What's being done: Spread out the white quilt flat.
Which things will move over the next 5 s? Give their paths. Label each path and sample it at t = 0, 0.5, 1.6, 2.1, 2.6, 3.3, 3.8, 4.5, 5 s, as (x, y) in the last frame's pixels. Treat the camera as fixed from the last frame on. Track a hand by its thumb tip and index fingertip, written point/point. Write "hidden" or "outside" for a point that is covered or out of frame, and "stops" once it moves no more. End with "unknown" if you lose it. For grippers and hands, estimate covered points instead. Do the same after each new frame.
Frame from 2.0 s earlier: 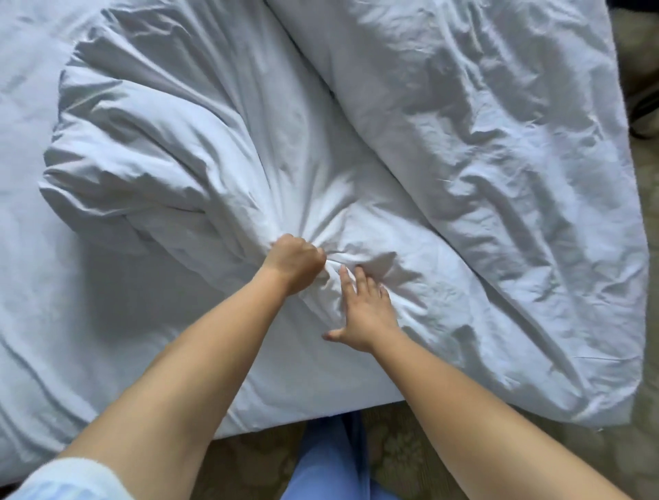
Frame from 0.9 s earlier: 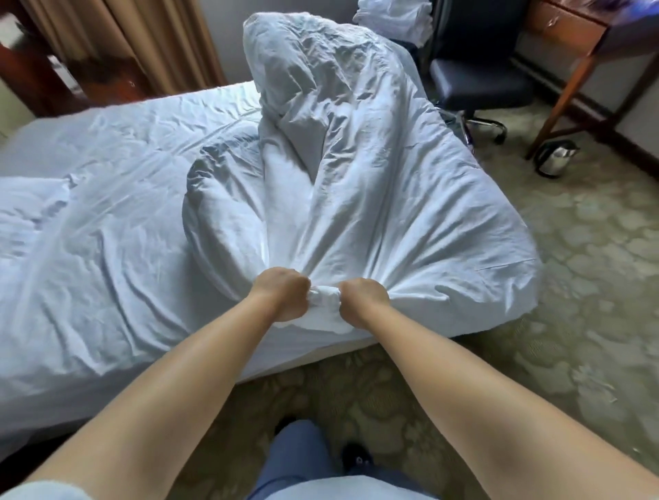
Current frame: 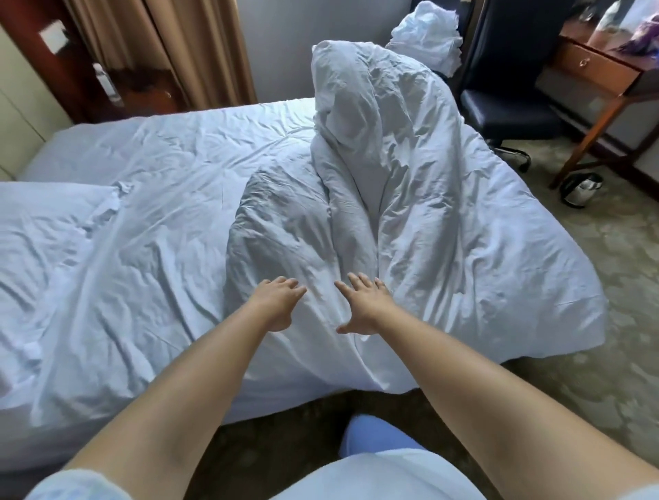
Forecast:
white quilt: (402, 222) (402, 222) (384, 236) (359, 234) (364, 247) (369, 245) (369, 245) (334, 260) (338, 276)
left hand: (285, 308)/(305, 284) (259, 251)/(280, 225) (244, 273)/(265, 256) (186, 292)/(189, 299) (146, 319)/(156, 323) (201, 360)/(203, 326) (191, 342)/(197, 296) (191, 288)/(220, 273) (212, 291)/(213, 296)
right hand: (335, 328)/(336, 275) (291, 259)/(303, 224) (281, 266)/(277, 267) (230, 307)/(220, 309) (223, 324)/(221, 318) (226, 378)/(232, 316) (219, 351)/(225, 294) (206, 317)/(239, 281) (202, 314)/(238, 309)

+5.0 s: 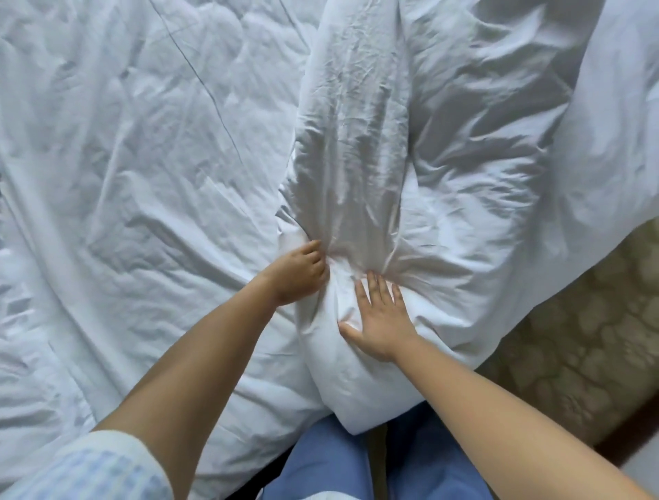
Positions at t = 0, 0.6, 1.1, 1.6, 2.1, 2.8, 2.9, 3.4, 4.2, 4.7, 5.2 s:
white quilt: (453, 170) (526, 151) (566, 153) (510, 161) (399, 249) (362, 198) (362, 198) (362, 198) (345, 192) (351, 194) (250, 193)
left hand: (309, 266)/(307, 270) (346, 355)/(371, 350) (389, 425)/(415, 447) outside unknown
right hand: (343, 319)/(359, 277) (399, 367)/(403, 336) (490, 443)/(458, 410) outside/(311, 495) outside outside/(116, 457) outside/(98, 449) (107, 386)/(29, 365) (248, 367)/(247, 346) (193, 327)/(187, 319) outside

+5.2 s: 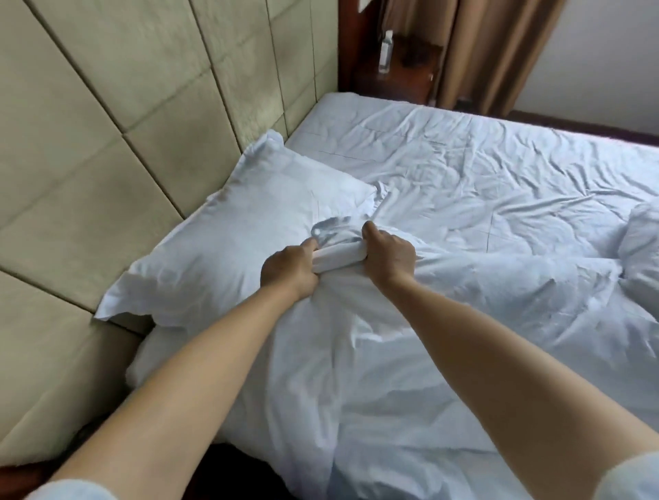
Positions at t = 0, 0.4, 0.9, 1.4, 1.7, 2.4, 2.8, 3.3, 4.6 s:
white quilt: (535, 335) (434, 246) (409, 287) (420, 284) (441, 295) (486, 322) (461, 323) (406, 316) (230, 330)
left hand: (310, 267)/(315, 247) (193, 202)/(197, 186) (203, 264)/(215, 260) (227, 285)/(240, 263) (240, 293)/(242, 250) (277, 356)/(274, 338) (209, 353)/(153, 339) (220, 357)/(216, 305) (87, 316)/(88, 308)
right hand: (374, 245)/(367, 235) (272, 162)/(263, 156) (267, 295)/(266, 283) (264, 267)/(270, 223) (271, 292)/(273, 286) (327, 318)/(330, 311) (294, 339)/(288, 306) (256, 280)/(243, 276) (158, 257)/(150, 240)

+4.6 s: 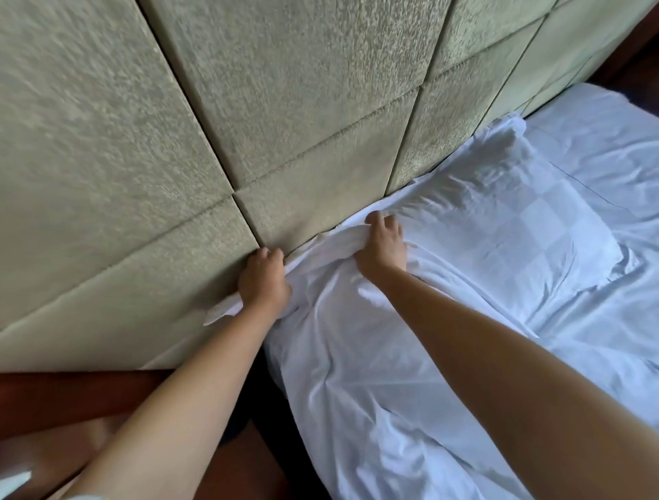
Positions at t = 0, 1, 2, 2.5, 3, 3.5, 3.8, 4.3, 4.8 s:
white quilt: (432, 392) outside stops
left hand: (278, 279)/(279, 268) outside/(512, 428) outside unknown
right hand: (373, 248)/(368, 221) outside/(577, 442) outside unknown

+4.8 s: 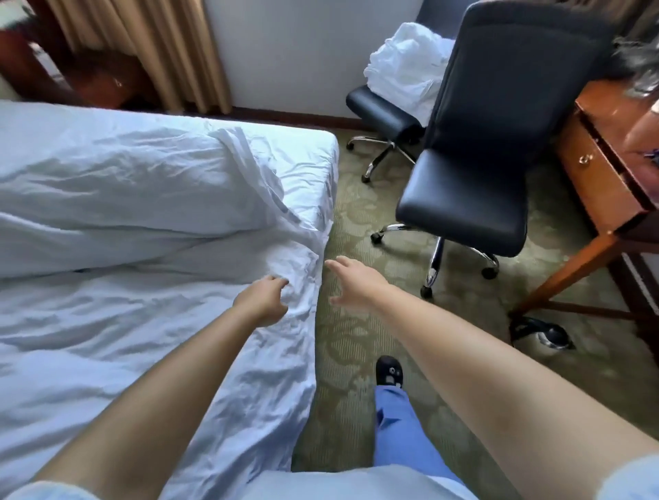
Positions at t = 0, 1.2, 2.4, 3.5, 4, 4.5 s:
white quilt: (129, 283) (105, 214) (151, 178) (232, 107) (238, 128) (249, 78)
left hand: (282, 301)/(287, 277) (248, 143)/(219, 134) (270, 124)/(274, 119) (322, 96)/(319, 97) (329, 121)/(325, 125) (332, 87)/(319, 91)
right hand: (329, 297)/(326, 254) (268, 140)/(249, 129) (244, 130)/(231, 135) (302, 80)/(298, 90) (309, 93)/(304, 103) (302, 75)/(301, 72)

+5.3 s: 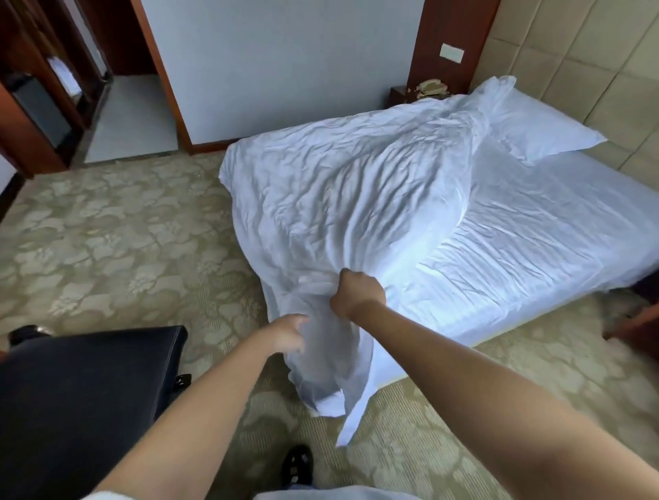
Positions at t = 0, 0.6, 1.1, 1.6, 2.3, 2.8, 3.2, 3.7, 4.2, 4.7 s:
white quilt: (355, 196) (343, 176) (351, 192) (413, 219) (405, 241) (353, 213) (353, 213) (353, 213) (353, 213) (355, 230)
left hand: (304, 347)/(307, 323) (332, 273)/(328, 278) (358, 313)/(345, 303) (404, 387)/(402, 371) (370, 434)/(374, 418) (404, 387)/(390, 362) (484, 324)/(472, 311) (504, 286)/(489, 271) (481, 251)/(466, 238) (485, 257)/(469, 229)
right hand: (342, 294)/(344, 282) (325, 235)/(323, 242) (382, 284)/(370, 292) (423, 304)/(425, 311) (428, 375)/(437, 346) (474, 386)/(462, 354) (528, 314)/(514, 289) (543, 284)/(529, 268) (514, 245)/(502, 237) (504, 252)/(492, 245)

